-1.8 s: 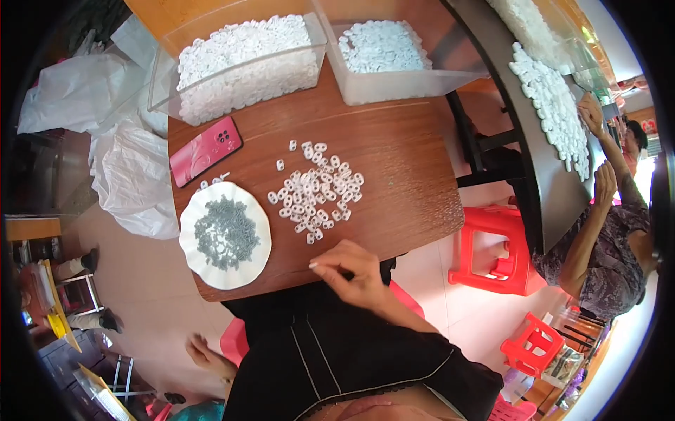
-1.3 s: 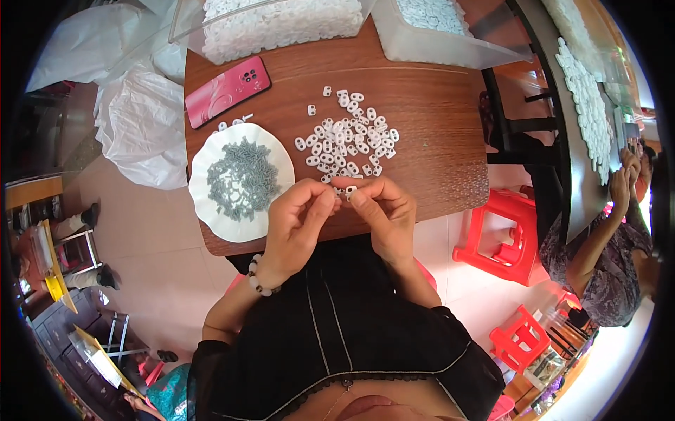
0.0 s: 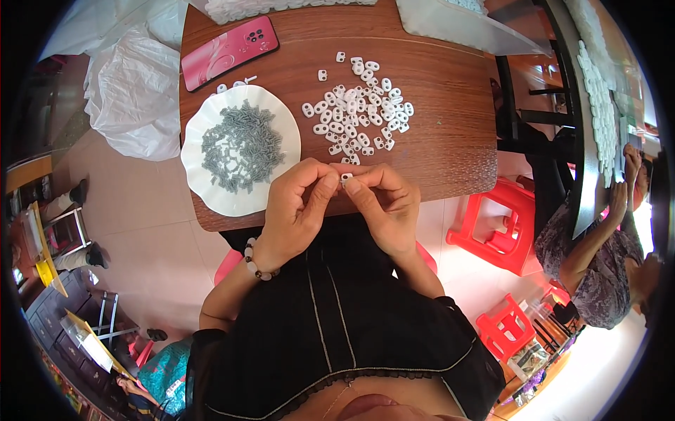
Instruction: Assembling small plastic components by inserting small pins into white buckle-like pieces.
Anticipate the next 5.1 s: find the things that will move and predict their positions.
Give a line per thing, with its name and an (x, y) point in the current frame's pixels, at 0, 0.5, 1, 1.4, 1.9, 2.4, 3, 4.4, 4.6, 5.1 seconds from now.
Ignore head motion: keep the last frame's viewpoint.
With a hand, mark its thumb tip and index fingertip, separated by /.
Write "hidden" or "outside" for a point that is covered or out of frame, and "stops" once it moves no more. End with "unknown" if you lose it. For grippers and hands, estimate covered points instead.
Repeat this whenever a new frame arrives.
small white plastic buckle insert: (346, 178) (344, 178) (346, 171) (350, 170) (345, 172) (374, 179) (401, 159) (386, 163) (384, 164) (376, 171)
white oval two-hole buckle shell: hidden hidden hidden hidden hidden hidden (377, 123) (362, 161) (363, 162) (363, 171)
tiny gray metal spring pin: hidden hidden (339, 173) (341, 174) (337, 176) (364, 183) (391, 160) (376, 163) (375, 164) hidden
left hand: (337, 177)/(336, 183) (340, 177)/(335, 183) (325, 165)/(335, 176) (300, 174)/(309, 174) (272, 158)/(271, 140) (365, 100)/(373, 90) (372, 128)/(372, 124) (353, 166)/(362, 159) (354, 168)/(361, 160) (358, 179)/(361, 169)
right hand: (352, 184)/(349, 185) (349, 185)/(344, 182) (352, 176)/(346, 177) (357, 173)/(350, 177) (355, 175)/(349, 181) (378, 183)/(373, 188) (406, 162)/(397, 166) (392, 170)/(387, 170) (389, 171)/(385, 170) (378, 177)/(375, 177)

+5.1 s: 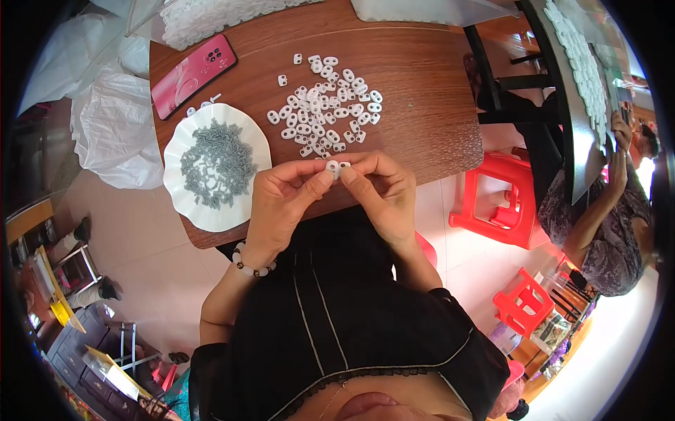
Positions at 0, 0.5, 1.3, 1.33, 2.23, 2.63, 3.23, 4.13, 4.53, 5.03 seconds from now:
small white plastic buckle insert: (345, 166) (349, 169) (355, 169) (354, 170) (362, 190) (360, 192) (358, 193) (358, 200) (359, 200) hidden
white oval two-hole buckle shell: (332, 168) (337, 169) (343, 170) (343, 171) (353, 188) (353, 190) (352, 191) (353, 198) (355, 196) (355, 189)
left hand: (328, 178)/(331, 166) (329, 180)/(335, 168) (337, 178)/(342, 166) (338, 178)/(343, 166) (343, 192)/(348, 182) (342, 189)/(352, 188) (342, 190)/(352, 192) (342, 196)/(352, 199) (342, 197)/(354, 197) (341, 190)/(353, 200)
right hand: (347, 172)/(345, 172) (354, 175)/(350, 179) (356, 178)/(356, 177) (357, 178)/(356, 177) (361, 205)/(338, 170) (362, 203)/(341, 176) (357, 204)/(338, 177) (350, 211)/(333, 185) (347, 210)/(335, 184) (348, 203)/(336, 182)

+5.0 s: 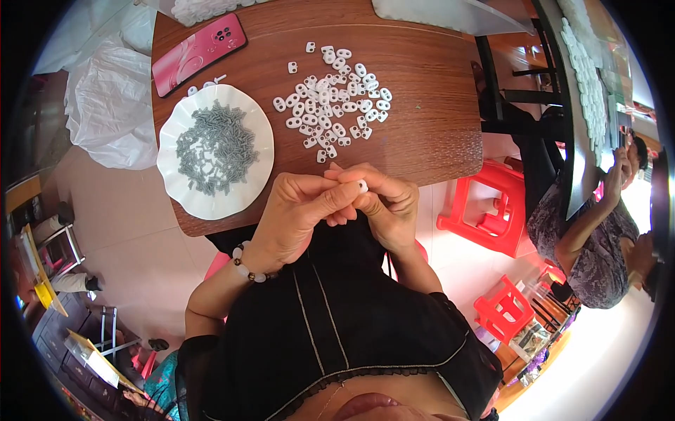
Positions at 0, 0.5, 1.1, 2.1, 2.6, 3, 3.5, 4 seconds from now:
white oval two-hole buckle shell: (362, 186) (357, 171) (353, 169) hidden hidden hidden hidden hidden
small white plastic buckle insert: hidden hidden hidden hidden hidden (340, 102) (333, 161) (336, 176)
left hand: (349, 186)/(358, 198) (343, 169)/(357, 181) (334, 164)/(351, 174) (316, 184)/(333, 194) (320, 180)/(336, 190) (318, 171)/(334, 176) (325, 167)/(329, 165) (329, 175)/(327, 175)
right hand: (353, 200)/(343, 177) (367, 178)/(338, 152) (374, 163)/(334, 151) (397, 44)/(398, 36) (351, 101)/(349, 90) (349, 105)/(345, 103) (342, 162)/(336, 152) (340, 180)/(341, 169)

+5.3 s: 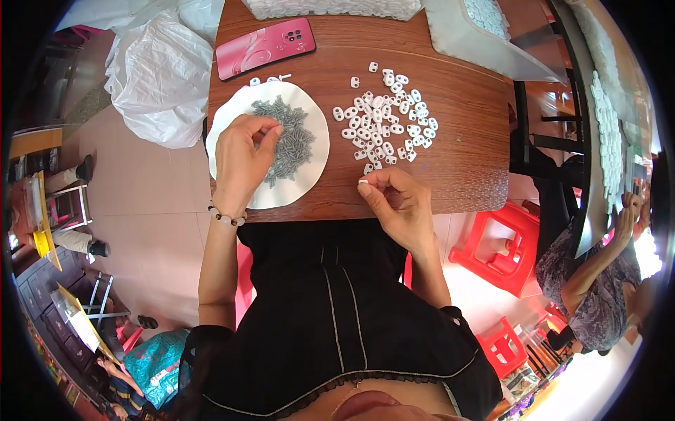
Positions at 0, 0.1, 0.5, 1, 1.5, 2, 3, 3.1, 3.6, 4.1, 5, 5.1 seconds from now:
small white plastic buckle insert: (363, 183) (361, 183) (324, 152) hidden hidden hidden (372, 181) (372, 181) (369, 183) (365, 183) (377, 177) (390, 177)
tiny gray metal spring pin: (282, 125) (280, 125) (273, 130) (288, 148) (307, 148) (350, 162) (365, 180) (365, 180) (362, 183) (360, 183) (368, 176) (381, 176)
left hand: (277, 132)/(275, 128) (276, 130)/(272, 130) (272, 135)/(275, 138) (283, 152)/(285, 153) (306, 159)/(303, 147) (345, 166)/(344, 162) (357, 182)/(355, 180) (356, 182)/(354, 181) (355, 183)/(351, 183) (354, 184)/(350, 187) (347, 169)/(355, 168) (350, 164)/(357, 157)
right hand: (366, 187)/(366, 183) (364, 187)/(364, 182) (328, 159)/(323, 149) (299, 151)/(298, 149) (316, 151)/(313, 150) (358, 169)/(354, 163) (377, 183)/(376, 185) (377, 184)/(376, 185) (374, 186)/(374, 188) (370, 187)/(370, 190) (382, 180)/(381, 183) (394, 180)/(393, 183)

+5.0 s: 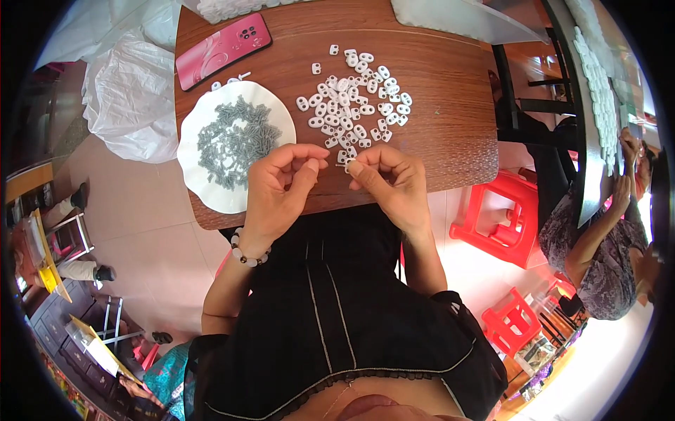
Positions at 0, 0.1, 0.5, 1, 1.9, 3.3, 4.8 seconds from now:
small white plastic buckle insert: (349, 165) (364, 163) (393, 165) (395, 162) (376, 167) (371, 155) (357, 155)
white oval two-hole buckle shell: hidden hidden hidden hidden (320, 153) (351, 174) (349, 170)
tiny gray metal spring pin: (340, 165) (354, 164) (384, 162) hidden hidden hidden hidden
left hand: (316, 161)/(325, 159) (318, 155)/(325, 147) (374, 120)/(377, 105) (382, 99)/(385, 95) (316, 154)/(322, 133) (352, 165)/(354, 181) (340, 168)/(347, 165)
right hand: (355, 167)/(355, 170) (368, 165)/(367, 169) (400, 169)/(398, 170) (403, 169)/(398, 172) (379, 175)/(378, 175) (375, 157)/(373, 156) (361, 159)/(360, 158)

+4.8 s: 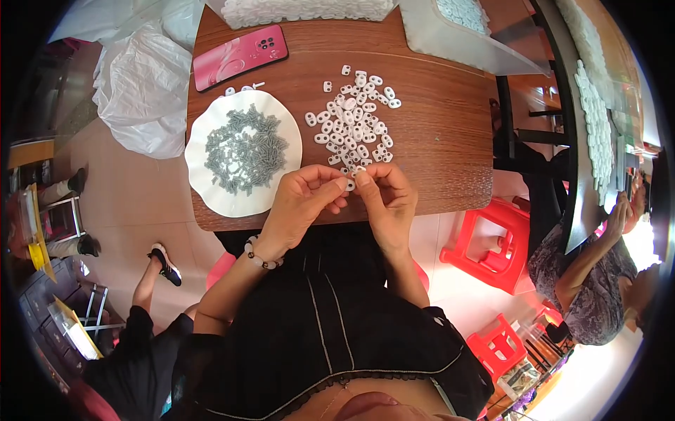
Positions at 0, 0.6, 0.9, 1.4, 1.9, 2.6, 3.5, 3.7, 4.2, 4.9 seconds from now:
small white plastic buckle insert: (359, 172) (368, 169) (367, 170) (362, 181) (359, 179) (357, 182) (353, 184) (356, 193) (357, 209) (361, 215)
white oval two-hole buckle shell: (349, 185) (355, 176) (350, 172) (343, 171) (339, 173) (339, 175) (342, 182) (347, 191) (350, 204) (355, 210)
left hand: (341, 182)/(348, 180) (347, 182)/(354, 171) (347, 178)/(355, 163) (332, 171)/(343, 161) (331, 173)/(341, 165) (329, 174)/(339, 166) (333, 181)/(341, 172) (336, 189)/(345, 181) (341, 198)/(349, 194) (345, 207)/(353, 213)
right hand: (362, 176)/(361, 175) (370, 174)/(372, 169) (369, 176)/(369, 171) (368, 182)/(365, 184) (364, 183)/(363, 184) (361, 184)/(361, 186) (355, 189)/(354, 189) (353, 199)/(358, 204) (361, 210)/(349, 188) (365, 225)/(343, 195)

